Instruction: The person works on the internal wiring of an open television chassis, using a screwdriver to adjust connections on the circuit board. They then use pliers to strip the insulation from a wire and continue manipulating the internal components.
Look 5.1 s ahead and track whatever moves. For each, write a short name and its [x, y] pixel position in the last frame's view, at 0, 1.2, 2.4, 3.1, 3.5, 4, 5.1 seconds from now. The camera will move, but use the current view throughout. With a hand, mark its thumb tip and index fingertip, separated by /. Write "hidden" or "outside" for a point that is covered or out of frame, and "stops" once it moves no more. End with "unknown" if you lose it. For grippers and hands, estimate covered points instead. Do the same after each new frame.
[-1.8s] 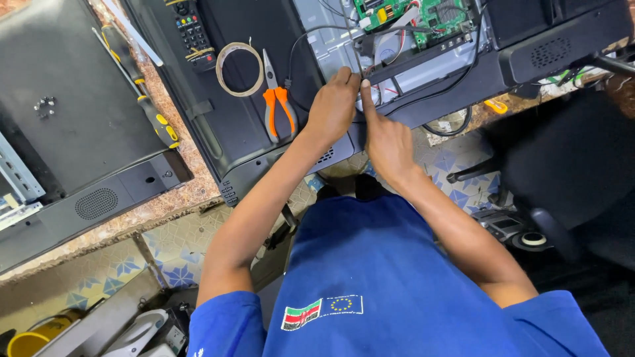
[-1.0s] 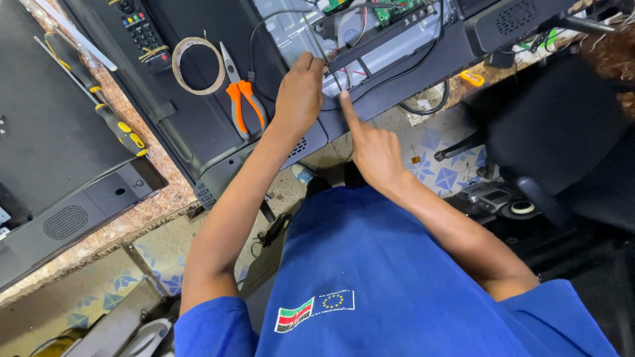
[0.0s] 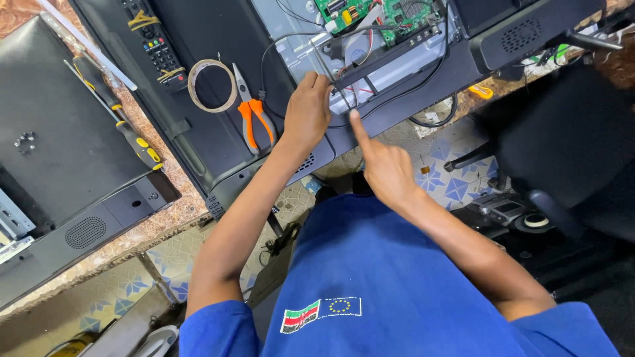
hacksaw blade: [331, 76] [331, 79] [336, 87] [320, 66] [341, 44] [339, 59] [338, 56]
left hand: [328, 87]/[325, 94] [326, 88]/[324, 91] [328, 85]/[325, 90] [328, 83]/[325, 88] [328, 84]/[328, 89] [341, 90]/[342, 81] [349, 83]/[347, 90]
right hand: [375, 153]/[354, 113] [381, 156]/[356, 117] [387, 164]/[361, 123] [373, 143]/[349, 100] [369, 129]/[365, 85] [358, 71]/[352, 67] [356, 72]/[356, 71]

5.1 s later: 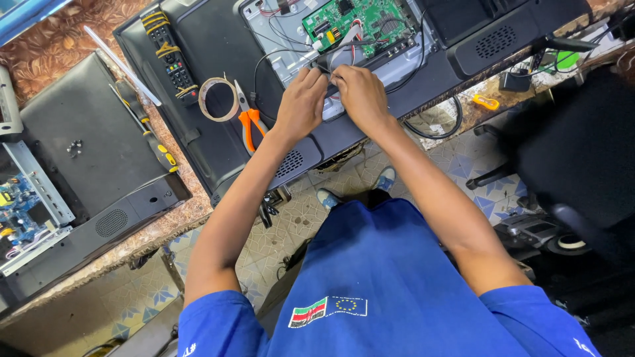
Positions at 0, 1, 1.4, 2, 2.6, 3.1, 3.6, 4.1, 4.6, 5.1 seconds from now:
left hand: [323, 87]/[323, 94] [324, 97]/[329, 85] [327, 98]/[330, 91] [334, 96]/[330, 100] [299, 85]/[306, 80] [323, 93]/[322, 87] [324, 96]/[321, 88] [316, 95]/[318, 94] [321, 96]/[318, 93] [295, 92]/[309, 76]

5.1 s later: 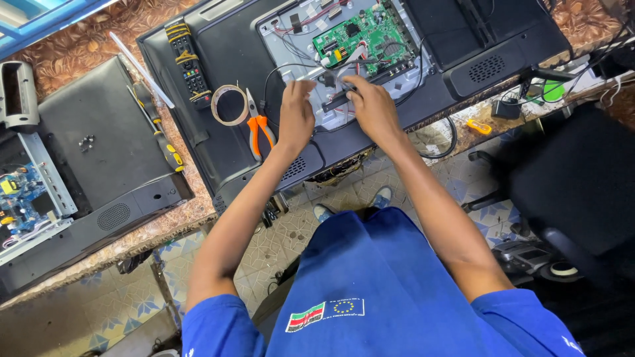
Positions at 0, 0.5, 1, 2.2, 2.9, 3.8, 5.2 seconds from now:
hacksaw blade: [337, 80] [470, 34] outside outside stops
thin black cable: [403, 99] [403, 99] [403, 99] [314, 40] [316, 46] [319, 56] [318, 80]
left hand: [302, 100]/[316, 86] [273, 126]/[281, 114] [264, 156]/[266, 140] [322, 76]/[319, 78] [327, 74]/[328, 70] [326, 73]/[327, 69] [321, 82]/[322, 78]
right hand: [350, 95]/[343, 82] [487, 102]/[480, 82] [508, 32]/[499, 5] [331, 106]/[330, 108] [335, 102]/[329, 112] [329, 100]/[325, 104] [328, 96]/[324, 107]

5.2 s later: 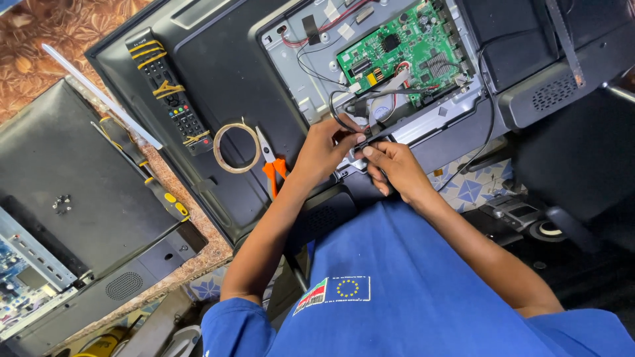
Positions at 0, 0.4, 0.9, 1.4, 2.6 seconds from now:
thin black cable: [361, 145] [380, 168] [387, 176] [407, 184] [383, 177]
left hand: [359, 134]/[360, 130] [359, 139]/[365, 136] [364, 154]/[364, 146] [365, 187]/[361, 177] [357, 182]/[352, 175]
right hand: [365, 148]/[361, 160] [395, 184]/[390, 192] [416, 199]/[413, 193] [440, 155]/[437, 151] [370, 147]/[373, 146]

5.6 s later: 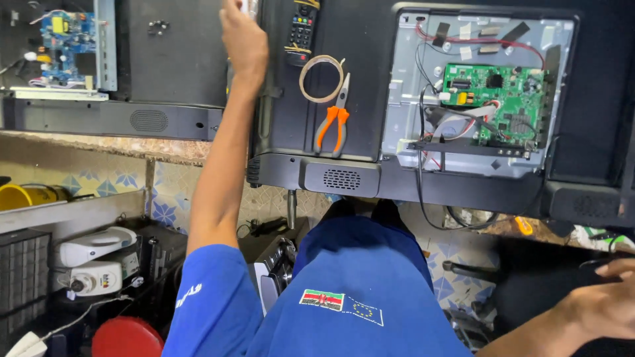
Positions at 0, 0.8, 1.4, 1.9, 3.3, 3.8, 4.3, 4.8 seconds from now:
translucent hot glue stick: [248, 8] [355, 225] [354, 168] [345, 162] stops
soldering iron: hidden [441, 184] [483, 163] [445, 204] [426, 197] [427, 192] [432, 194] [431, 194]
left hand: [241, 20]/[242, 6] [317, 246]/[318, 230] [379, 158]/[384, 151] [375, 153]/[373, 149] [374, 149]/[374, 144] stops
right hand: outside/[608, 286] [421, 198]/[420, 200] [450, 203]/[469, 173] [435, 214]/[449, 212] [423, 201]/[429, 206] [425, 194]/[430, 200] [431, 195]/[438, 197] [431, 197]/[436, 199]

